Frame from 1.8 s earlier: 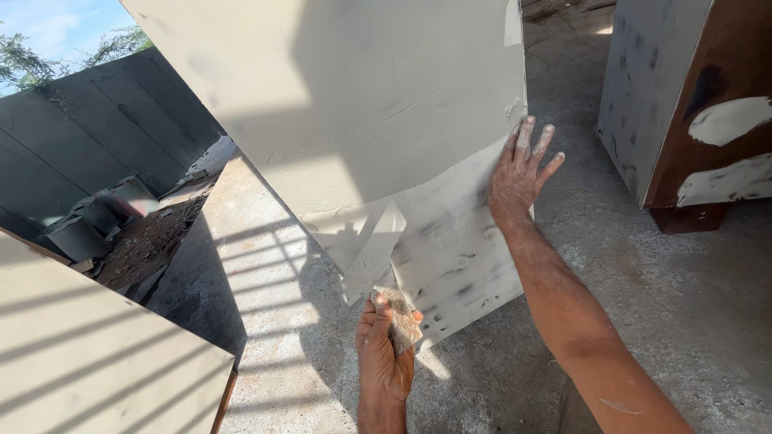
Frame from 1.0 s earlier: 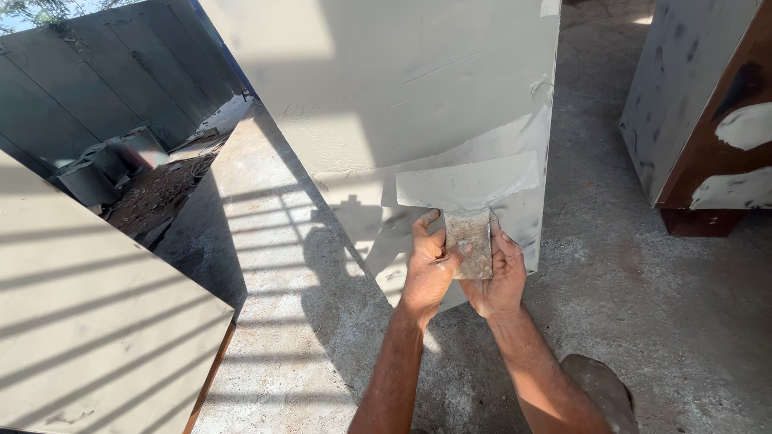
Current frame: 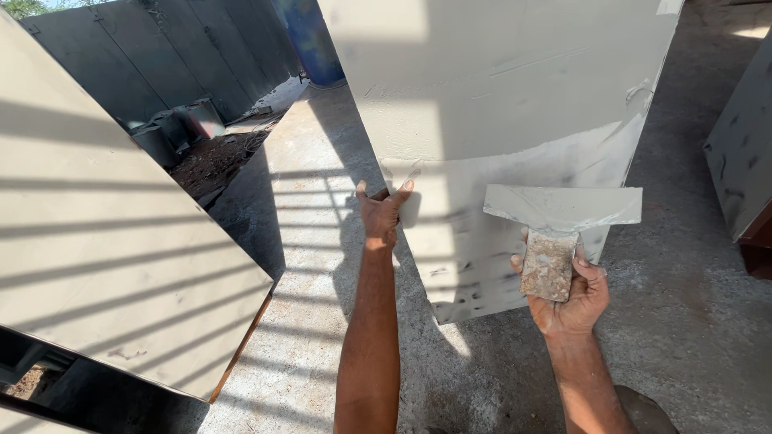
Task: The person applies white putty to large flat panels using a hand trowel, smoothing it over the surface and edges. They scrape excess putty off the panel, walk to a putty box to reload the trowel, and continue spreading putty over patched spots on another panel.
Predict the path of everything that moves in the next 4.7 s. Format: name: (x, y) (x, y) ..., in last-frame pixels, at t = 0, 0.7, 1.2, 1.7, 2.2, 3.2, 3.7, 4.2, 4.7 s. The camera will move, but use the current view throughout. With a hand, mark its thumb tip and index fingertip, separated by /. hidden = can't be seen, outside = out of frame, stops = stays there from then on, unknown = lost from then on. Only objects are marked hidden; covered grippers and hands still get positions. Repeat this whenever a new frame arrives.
wide putty trowel: (556, 229) (518, 218) (511, 182) (518, 189) (514, 191) (440, 199) (437, 188) (453, 184) (456, 190)
left hand: (417, 176)/(358, 174) (420, 214)/(462, 243) (512, 230)/(525, 232) (530, 253)/(536, 230) (534, 265)/(534, 255) (471, 251)/(471, 239) (466, 248)/(472, 239) (461, 234)/(479, 241) (464, 242)/(477, 244)
right hand: (583, 259)/(557, 217) (572, 232)/(522, 214) (519, 224)/(566, 187) (509, 225)/(550, 182) (509, 242)/(519, 201) (519, 183)/(569, 148) (492, 199)/(500, 163) (461, 222)/(468, 199) (465, 234)/(500, 199)

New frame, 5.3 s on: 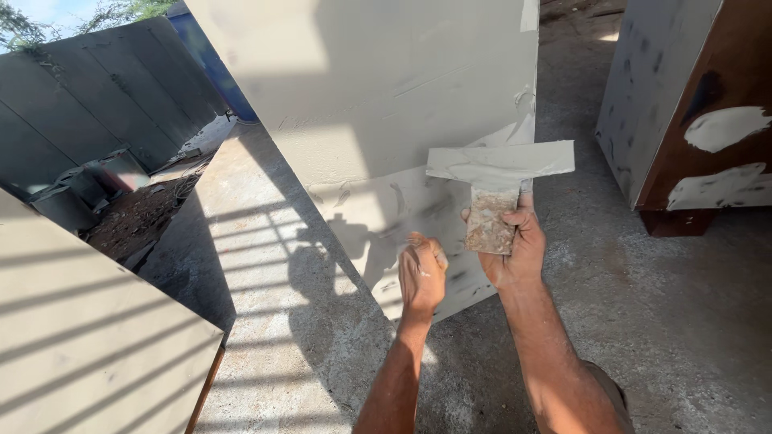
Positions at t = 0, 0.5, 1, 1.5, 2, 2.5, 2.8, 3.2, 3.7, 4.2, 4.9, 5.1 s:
wide putty trowel: (497, 183) (539, 51) (480, 77) (356, 129) (285, 194) (452, 183) (484, 153) (505, 135) (522, 114) (425, 163) (324, 216) (333, 253)
left hand: (406, 223)/(435, 263) (328, 211)/(303, 223) (312, 215)/(314, 227) (282, 227)/(309, 226) (255, 268)/(301, 253) (290, 233)/(301, 219) (309, 230)/(301, 228) (291, 214)/(297, 206) (266, 195)/(279, 188) (254, 189)/(274, 190) (210, 197)/(243, 176) (221, 198)/(247, 177)
right hand: (504, 216)/(513, 167) (519, 89)/(534, 57) (467, 102)/(472, 85) (343, 152)/(355, 131) (284, 224)/(301, 189) (461, 214)/(436, 194) (468, 177)/(463, 144) (482, 168)/(512, 136) (503, 134)/(524, 110) (400, 182)/(427, 158) (285, 222)/(315, 200) (323, 275)/(328, 231)

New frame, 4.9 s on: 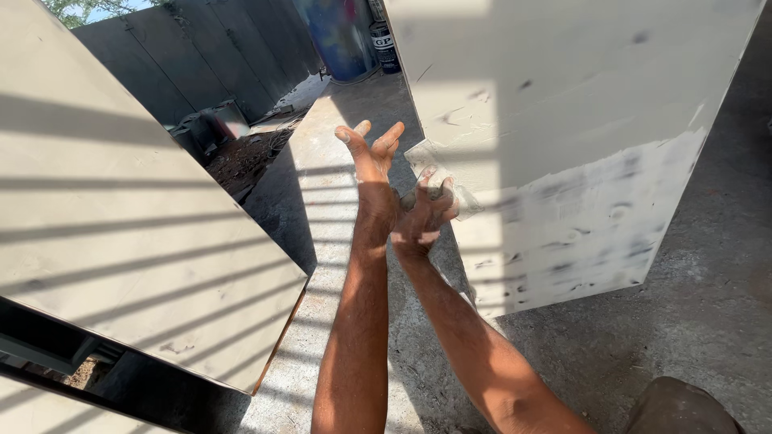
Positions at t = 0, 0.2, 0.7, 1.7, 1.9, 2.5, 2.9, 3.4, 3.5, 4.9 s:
wide putty trowel: (434, 178) (436, 219) (737, 89) (485, 140) (431, 163) (582, 219) (628, 175) (651, 192) (635, 176) (456, 227)
left hand: (340, 141)/(362, 126) (350, 144)/(365, 128) (375, 143)/(378, 130) (360, 124)/(361, 117) (342, 120)/(359, 117) (383, 165)/(390, 158) (411, 196)/(398, 196) (416, 203)/(402, 209) (415, 202)/(397, 210) (376, 174)/(387, 172)
right hand: (394, 179)/(427, 160) (423, 239)/(434, 194) (703, 109)/(734, 88) (473, 162)/(486, 146) (426, 187)/(438, 155) (574, 251)/(568, 217) (604, 201)/(606, 167) (619, 215)/(652, 187) (614, 202)/(642, 168) (424, 228)/(455, 216)

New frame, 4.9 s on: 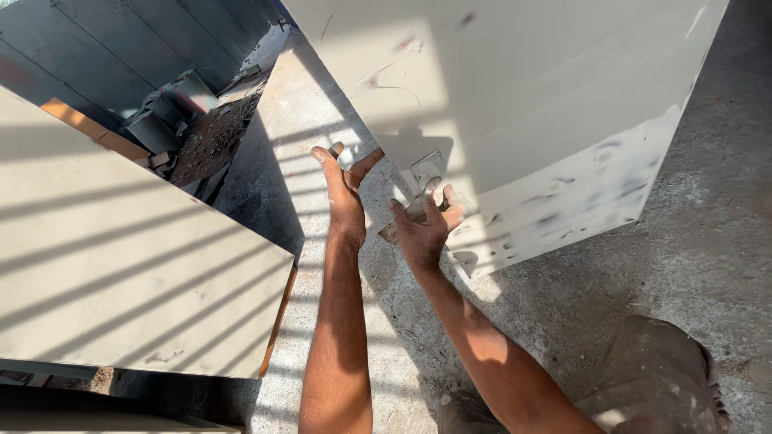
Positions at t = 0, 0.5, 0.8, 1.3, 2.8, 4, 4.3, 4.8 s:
wide putty trowel: (425, 193) (452, 233) (650, 150) (629, 98) (652, 153) (496, 207) (454, 223) (431, 275)
left hand: (314, 154)/(338, 143) (327, 164)/(342, 141) (334, 164)/(343, 146) (333, 153)/(324, 155) (356, 216)/(367, 206) (351, 218)/(376, 202) (352, 203)/(381, 189) (354, 239)/(367, 204)
right hand: (390, 200)/(423, 180) (439, 239)/(463, 210) (622, 156)/(658, 134) (614, 124)/(621, 97) (631, 171)/(638, 157) (471, 224)/(492, 210) (428, 239)/(453, 219) (419, 295)/(427, 264)

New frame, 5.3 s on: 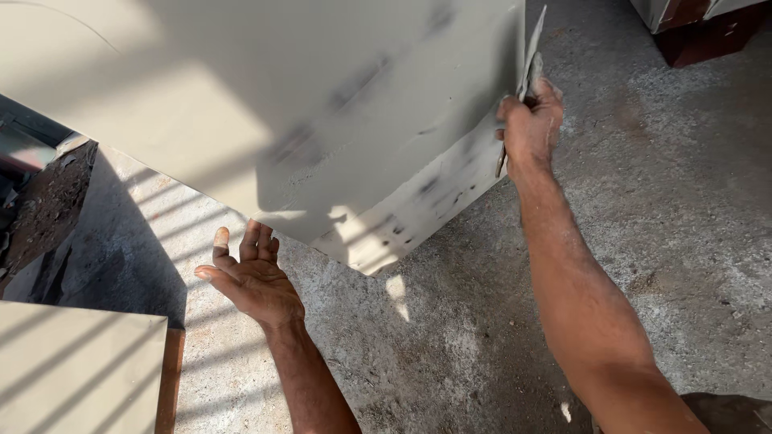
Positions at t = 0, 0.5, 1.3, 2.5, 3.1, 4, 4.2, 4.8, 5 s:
wide putty trowel: (528, 78) (462, 90) (354, 263) (479, 153) (470, 146) (325, 263) (319, 283) (517, 109) (501, 123)
left hand: (202, 277)/(228, 231) (174, 265)/(216, 219) (114, 310)/(171, 227) (255, 293)/(272, 255) (217, 277)/(237, 241) (204, 286)/(266, 239) (203, 280)/(234, 241) (201, 271)/(241, 238) (199, 268)/(241, 233)
right hand: (507, 107)/(513, 92) (455, 122)/(453, 112) (366, 292)/(360, 247) (479, 184)/(484, 148) (455, 174)/(463, 142) (291, 277)/(317, 255) (308, 306)/(316, 278) (507, 127)/(507, 111) (493, 145)/(495, 125)

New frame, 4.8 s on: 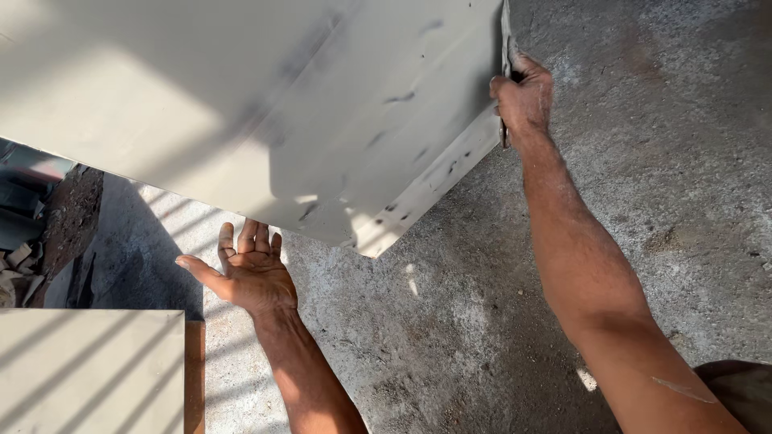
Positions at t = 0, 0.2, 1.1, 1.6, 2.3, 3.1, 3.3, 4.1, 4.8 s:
wide putty trowel: (508, 60) (492, 79) (312, 276) (516, 136) (466, 152) (338, 262) (325, 290) (486, 126) (328, 294)
left hand: (188, 266)/(230, 228) (184, 263)/(229, 224) (173, 273)/(228, 226) (266, 265)/(281, 247) (250, 276)/(286, 253) (271, 279)/(290, 247) (271, 285)/(283, 249) (261, 268)/(276, 243) (255, 272)/(275, 241)
right hand: (498, 82)/(497, 65) (485, 105)/(486, 82) (329, 296)/(321, 266) (501, 160)/(502, 137) (449, 161)/(452, 160) (309, 266)/(320, 258) (311, 285)/(306, 277) (482, 155)/(478, 127) (334, 312)/(325, 283)

